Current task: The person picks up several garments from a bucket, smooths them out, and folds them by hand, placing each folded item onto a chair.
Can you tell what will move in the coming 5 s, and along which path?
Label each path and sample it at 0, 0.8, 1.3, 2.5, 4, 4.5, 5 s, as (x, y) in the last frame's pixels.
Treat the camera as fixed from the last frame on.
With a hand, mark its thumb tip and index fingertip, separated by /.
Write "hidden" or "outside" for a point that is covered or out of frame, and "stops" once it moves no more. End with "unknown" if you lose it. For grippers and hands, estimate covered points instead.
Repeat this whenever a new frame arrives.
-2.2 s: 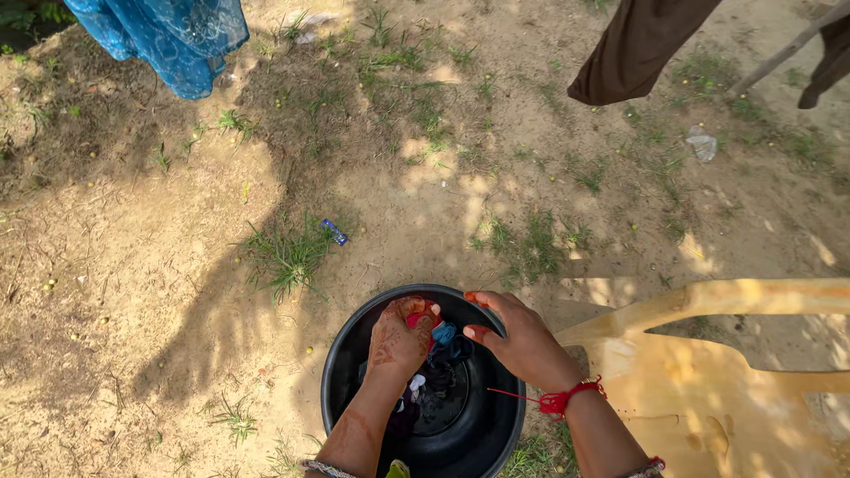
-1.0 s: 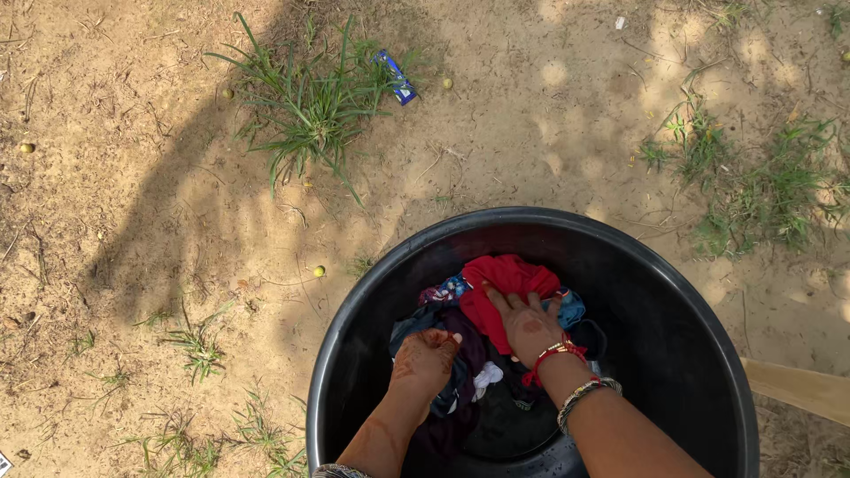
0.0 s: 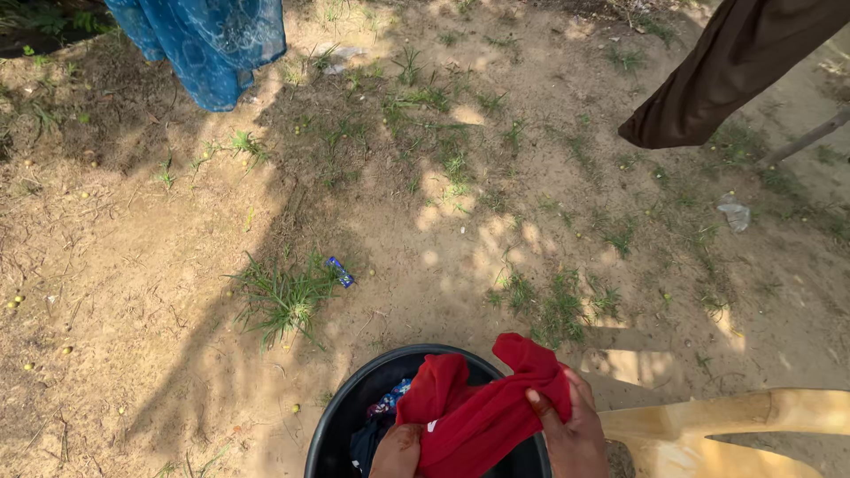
red school polo shirt: (475, 414) (694, 458) outside outside outside outside outside
left hand: (420, 429)/(430, 424) (534, 278)/(647, 359) outside outside outside outside outside
right hand: (530, 393)/(544, 369) outside outside outside outside outside outside

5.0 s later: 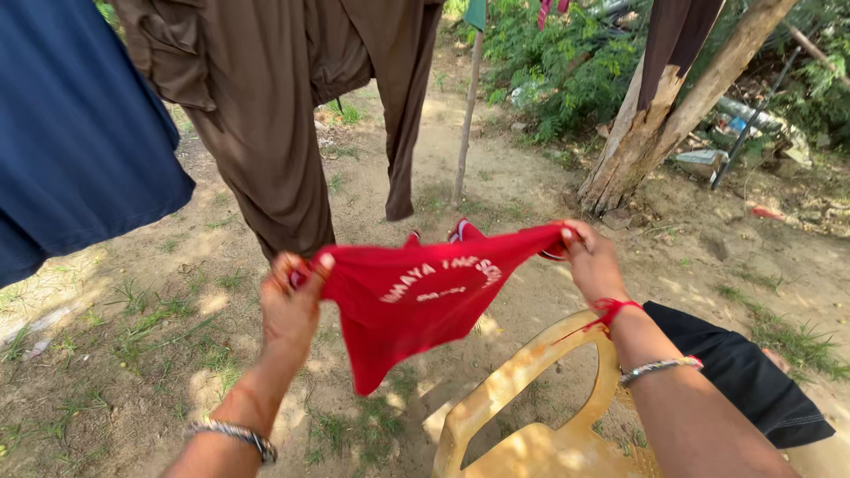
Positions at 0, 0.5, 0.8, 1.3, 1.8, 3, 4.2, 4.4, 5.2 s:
red school polo shirt: (425, 299) (493, 394) (477, 368) (469, 340) (534, 395) (504, 372) stops
left hand: (326, 263)/(309, 284) (422, 361)/(422, 361) (422, 330)/(423, 329) (395, 298)/(395, 295) (480, 393)/(475, 400) (538, 423)/(538, 415) outside outside (687, 334)/(686, 331)
right hand: (566, 234)/(559, 228) (611, 357)/(606, 350) (597, 331)/(589, 325) (564, 271)/(555, 269) (632, 351)/(635, 341) outside/(695, 450) outside outside outside/(824, 312)

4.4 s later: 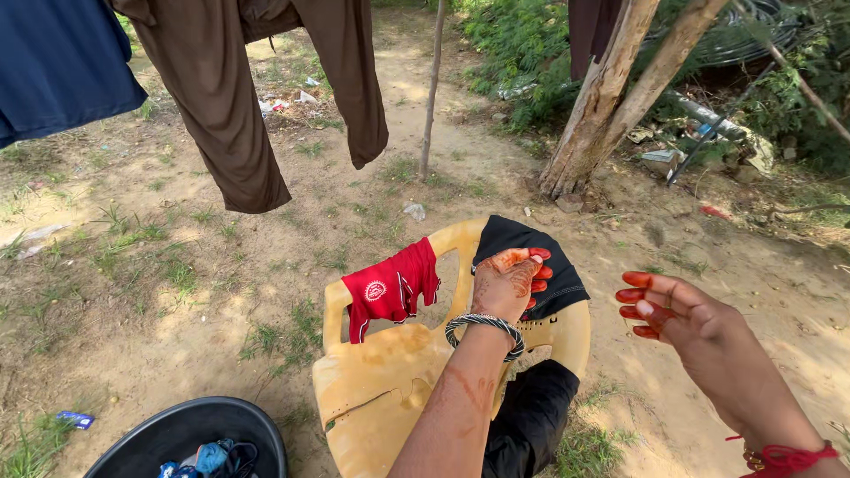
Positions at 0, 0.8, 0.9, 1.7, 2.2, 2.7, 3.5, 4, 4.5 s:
black shorts with lettered waistband: (538, 263) (538, 263) (538, 263) (516, 281) (503, 264) (493, 279) (498, 251) (513, 265) (498, 292)
left hand: (540, 257)/(547, 257) (494, 228)/(497, 228) (495, 235)/(496, 235) (484, 231)/(471, 231) (457, 207)/(435, 200) (494, 296)/(484, 324) (509, 234)/(484, 215) (481, 275)/(469, 277) (490, 313)/(482, 314)
right hand: (656, 321)/(630, 285) (590, 219)/(577, 211) (580, 218)/(568, 212) (566, 295)/(556, 288) (573, 279)/(558, 263) (556, 281)/(550, 257) (561, 279)/(551, 269) (587, 268)/(590, 261) (535, 224)/(530, 218)

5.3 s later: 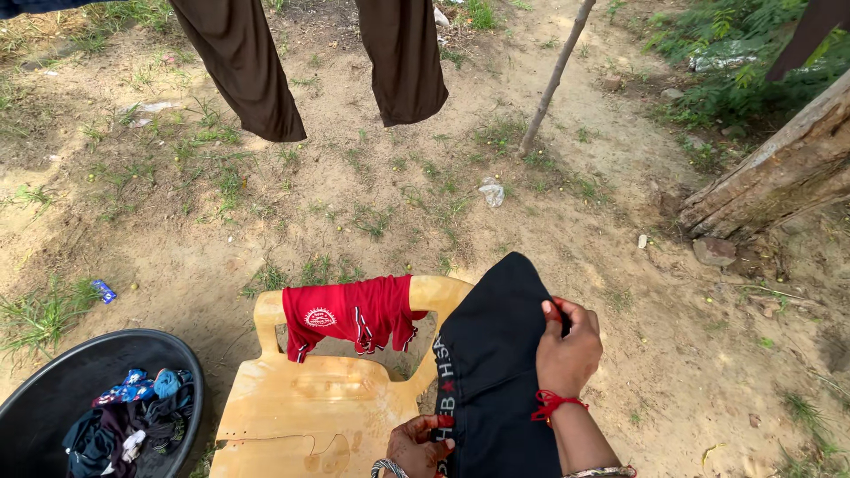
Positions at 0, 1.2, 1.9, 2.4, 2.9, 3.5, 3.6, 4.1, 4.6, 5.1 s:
black shorts with lettered waistband: (502, 372) (464, 393) stops
left hand: (447, 453)/(445, 434) (464, 397)/(464, 386) outside outside (294, 456)/(310, 458) unknown
right hand: (549, 308)/(554, 307) (497, 377)/(521, 341) outside outside outside outside outside unknown

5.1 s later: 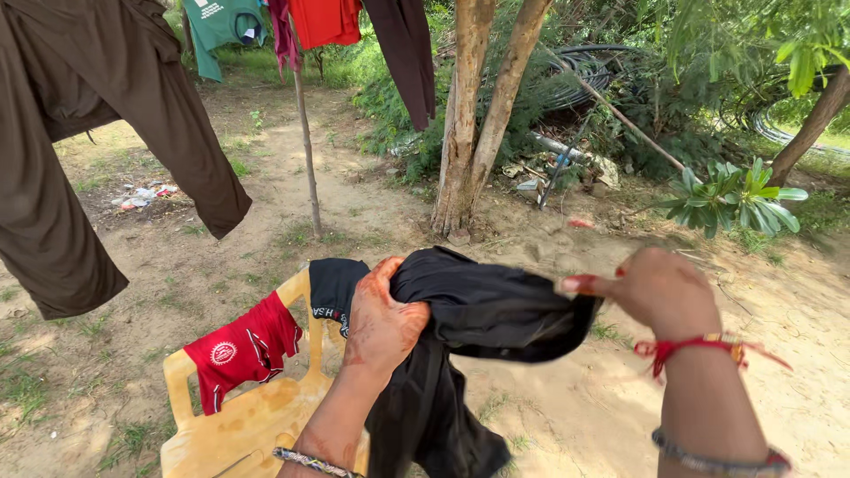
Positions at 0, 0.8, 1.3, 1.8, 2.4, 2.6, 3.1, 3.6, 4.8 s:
black button-up shirt: (452, 339) (489, 343) (586, 284) (499, 359) (472, 324) (511, 285) (535, 255) (540, 235) (495, 275)
left hand: (419, 300)/(423, 272) (525, 324)/(488, 273) (555, 311)/(585, 331) (525, 343)/(502, 344) (545, 301)/(525, 301) (512, 250)/(502, 246) (507, 245)/(516, 246) (528, 235)/(521, 234) (498, 263)/(481, 267)
right hand: (571, 291)/(633, 298) (508, 258)/(509, 207) (699, 242)/(626, 203) (505, 276)/(490, 273) (534, 250)/(530, 250) (545, 252)/(561, 221) (570, 251)/(579, 217) (569, 237)/(599, 203) (562, 263)/(542, 265)

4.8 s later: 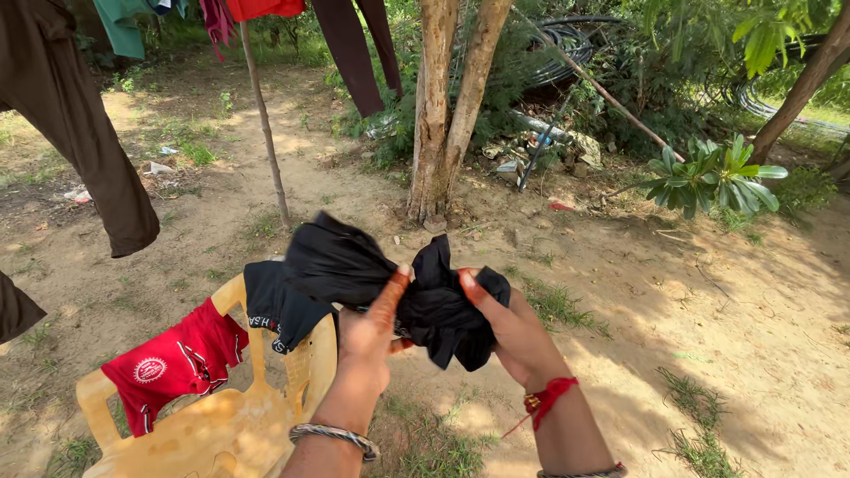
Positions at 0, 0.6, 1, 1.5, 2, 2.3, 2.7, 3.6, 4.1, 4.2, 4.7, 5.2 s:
black button-up shirt: (405, 292) (376, 336) (366, 338) (390, 330) (409, 398) (421, 394) (386, 380) (383, 441) (303, 422) (249, 401) (148, 407) (270, 422)
left hand: (406, 279)/(395, 280) (324, 275)/(338, 273) (349, 357)/(349, 345) (327, 336)/(294, 285) (394, 301)/(399, 261) (386, 279)/(397, 258) (305, 271)/(295, 242) (386, 337)/(362, 280) (255, 250)/(264, 229) (144, 207)/(124, 217) (7, 200)/(27, 167) (215, 321)/(224, 319)
right hand: (481, 278)/(466, 276) (430, 313)/(428, 302) (483, 252)/(483, 237) (586, 195)/(590, 181) (415, 267)/(462, 196) (451, 322)/(459, 271) (480, 287)/(472, 259) (367, 301)/(361, 266) (344, 369)/(362, 306) (350, 396)/(360, 358) (257, 372)/(266, 376) (261, 356)/(311, 319)

